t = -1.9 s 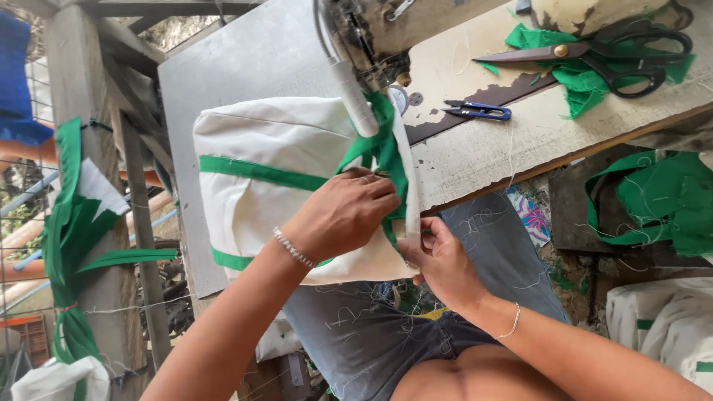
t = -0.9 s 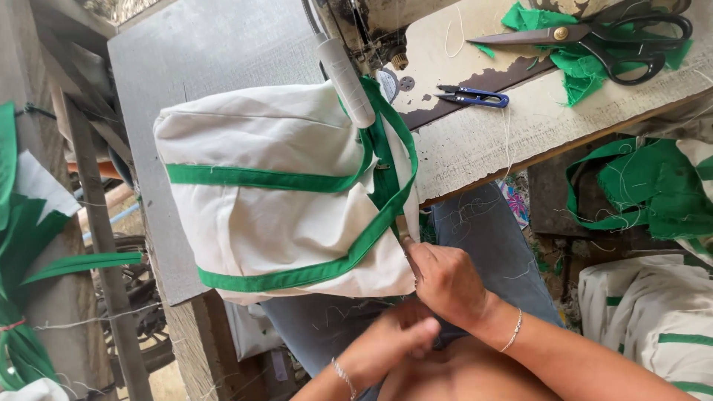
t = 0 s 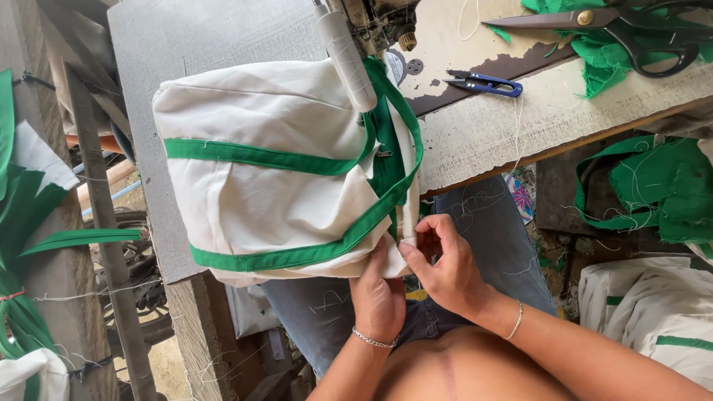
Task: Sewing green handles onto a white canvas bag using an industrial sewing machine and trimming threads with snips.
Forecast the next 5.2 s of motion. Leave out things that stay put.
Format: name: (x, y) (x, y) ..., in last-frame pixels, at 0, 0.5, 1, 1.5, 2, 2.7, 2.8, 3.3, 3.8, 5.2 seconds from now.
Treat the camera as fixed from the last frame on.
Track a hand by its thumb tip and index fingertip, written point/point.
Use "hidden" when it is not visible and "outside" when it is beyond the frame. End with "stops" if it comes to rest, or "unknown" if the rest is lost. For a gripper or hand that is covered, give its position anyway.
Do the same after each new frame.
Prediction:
left hand: (383, 239)/(371, 217) (409, 228)/(389, 213) (419, 228)/(389, 217) (411, 239)/(382, 224) (402, 248)/(390, 224) (388, 269)/(370, 243) (386, 268)/(375, 252) (383, 272)/(367, 245) (429, 307)/(422, 281) (407, 253)/(403, 205)
right hand: (406, 247)/(421, 238) (417, 239)/(423, 241) (417, 238)/(425, 235) (408, 238)/(408, 245) (392, 248)/(395, 247) (400, 250)/(387, 241) (396, 247)/(386, 239) (402, 246)/(387, 241) (400, 249)/(387, 243) (420, 243)/(408, 244)

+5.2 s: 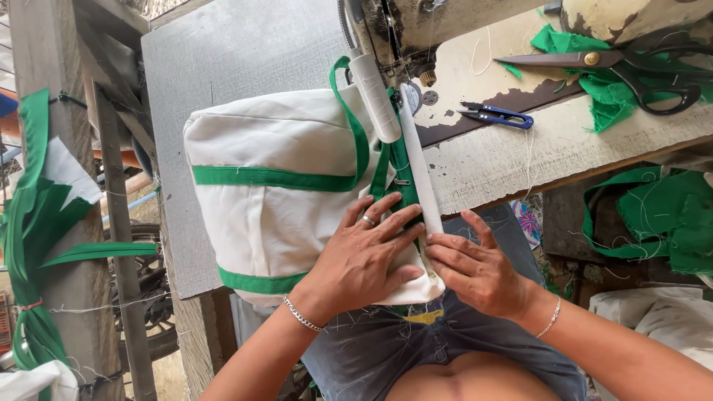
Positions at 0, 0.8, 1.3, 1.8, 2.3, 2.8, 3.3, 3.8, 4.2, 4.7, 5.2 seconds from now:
white canvas bag with green handles: (310, 197) (316, 186) (318, 191) (313, 188) (318, 190) (315, 198) (319, 194) (321, 181) (319, 173) (298, 117) (288, 124)
left hand: (425, 277)/(421, 229) (390, 237)/(400, 226) (409, 282)/(426, 224) (375, 253)/(418, 231) (414, 240)/(421, 204) (429, 229)/(425, 185) (425, 233)/(431, 199) (423, 214)/(430, 188) (412, 220)/(424, 197) (397, 150)/(405, 133) (398, 176)/(397, 149)
right hand: (437, 268)/(425, 268) (428, 264)/(427, 271) (441, 270)/(438, 267) (419, 269)/(417, 269) (422, 272)/(424, 269) (441, 269)/(429, 261) (447, 270)/(437, 262) (445, 247)/(435, 240) (436, 242)/(423, 236) (410, 168)/(403, 170) (410, 170)/(414, 172)

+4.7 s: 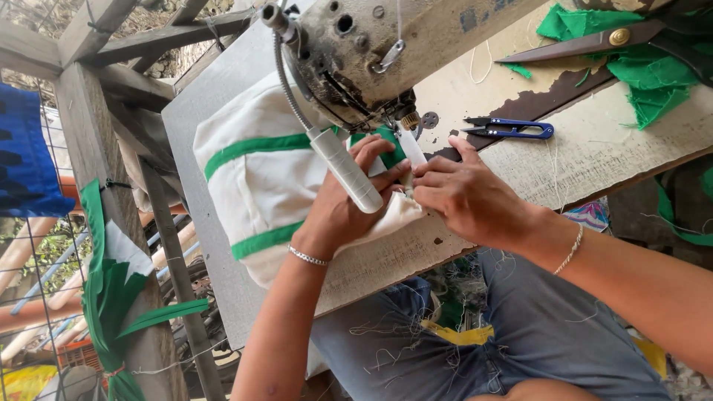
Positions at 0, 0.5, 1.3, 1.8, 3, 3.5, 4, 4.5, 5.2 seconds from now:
white canvas bag with green handles: (299, 178) (293, 183) (282, 149) (284, 150) (301, 248) (312, 274) (327, 259) (311, 255) (291, 262)
left hand: (405, 191)/(411, 171) (410, 219)/(407, 187) (387, 171)/(390, 144) (302, 184)/(291, 181) (380, 274)/(392, 265) (415, 272)/(409, 263) (399, 223)/(407, 215) (362, 253)/(360, 208) (277, 201)/(279, 164)
right hand: (424, 205)/(417, 208) (424, 207)/(429, 208) (411, 164)/(410, 161) (412, 163)/(414, 163) (484, 295)/(479, 308) (446, 306)/(473, 322) (461, 284)/(476, 281) (443, 323)/(445, 297) (395, 325)/(387, 314)

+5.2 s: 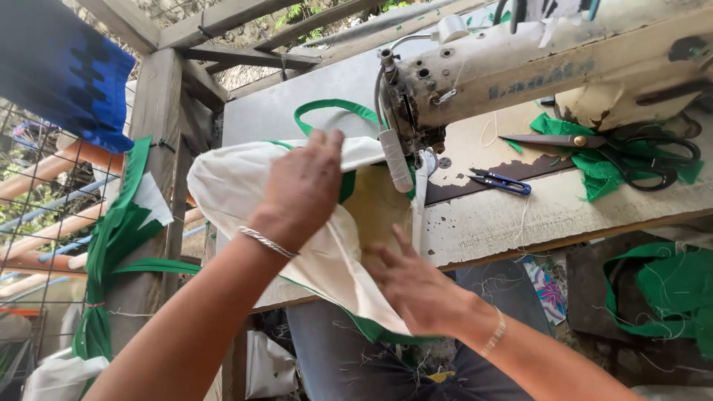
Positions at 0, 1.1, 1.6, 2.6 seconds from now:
white canvas bag with green handles: (317, 223) (344, 242) (343, 245) (337, 246)
left hand: (324, 173)/(334, 148) (424, 215)/(430, 213) (410, 235)/(428, 213) (427, 257)/(415, 247)
right hand: (384, 298)/(377, 291) (438, 273)/(446, 274) (433, 280)/(432, 255) (422, 310)/(425, 307)

